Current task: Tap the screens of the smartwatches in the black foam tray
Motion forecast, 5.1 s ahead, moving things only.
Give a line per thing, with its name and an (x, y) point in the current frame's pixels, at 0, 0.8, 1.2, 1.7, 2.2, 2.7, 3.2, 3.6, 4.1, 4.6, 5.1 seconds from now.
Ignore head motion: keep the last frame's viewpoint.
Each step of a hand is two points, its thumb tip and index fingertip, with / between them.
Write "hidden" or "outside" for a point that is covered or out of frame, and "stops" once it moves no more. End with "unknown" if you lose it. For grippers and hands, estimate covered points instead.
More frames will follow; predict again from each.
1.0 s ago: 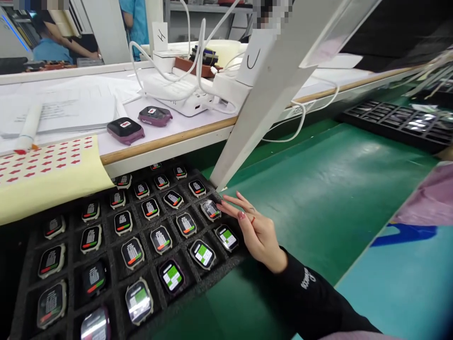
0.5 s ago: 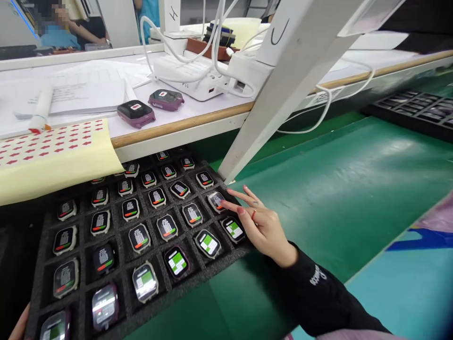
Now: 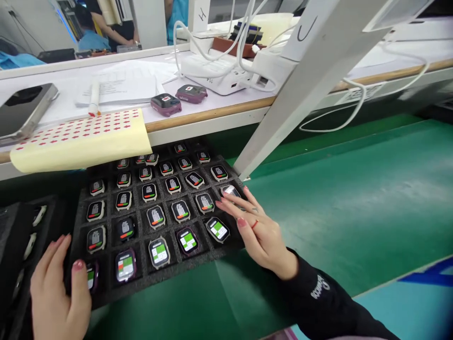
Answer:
left hand: (83, 262)/(69, 236) (96, 259)/(92, 239) (98, 258)/(91, 242) (96, 261)/(89, 243) (95, 264)/(88, 246) (95, 267)/(91, 248) (97, 270)/(98, 250) (96, 271)/(88, 250) (96, 273)/(89, 252) (98, 273)/(93, 251) (96, 274)/(93, 253)
right hand: (240, 218)/(226, 200) (240, 215)/(221, 200) (226, 221)/(206, 205) (192, 235)/(175, 225) (164, 244)/(150, 232) (134, 259)/(126, 244) (125, 254)/(125, 234) (125, 227)/(121, 210) (128, 226)/(109, 206) (137, 208)/(121, 186) (103, 201)/(100, 204)

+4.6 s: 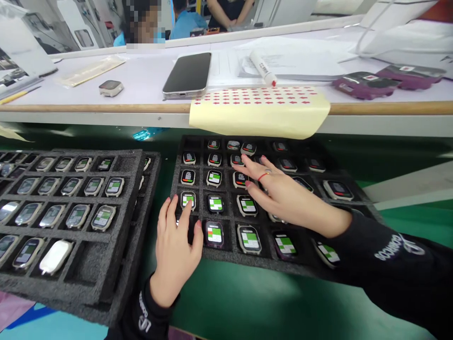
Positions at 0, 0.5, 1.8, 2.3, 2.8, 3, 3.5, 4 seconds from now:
silver smartwatch with red and green screen buttons: (188, 177) (188, 177) (189, 172) (192, 177) (200, 183) stops
left hand: (194, 222)/(192, 203) (193, 221)/(193, 204) (186, 222)/(184, 202) (185, 222)/(184, 203) (184, 222)/(173, 199) (182, 221)/(171, 198) (197, 261)/(213, 259) (249, 303)/(254, 311)
right hand: (248, 182)/(236, 156) (205, 164)/(196, 167) (190, 163)/(192, 174) (192, 169)/(190, 176) (201, 173)/(198, 180) (205, 169)/(201, 176) (234, 179)/(221, 179) (235, 184)/(222, 158)

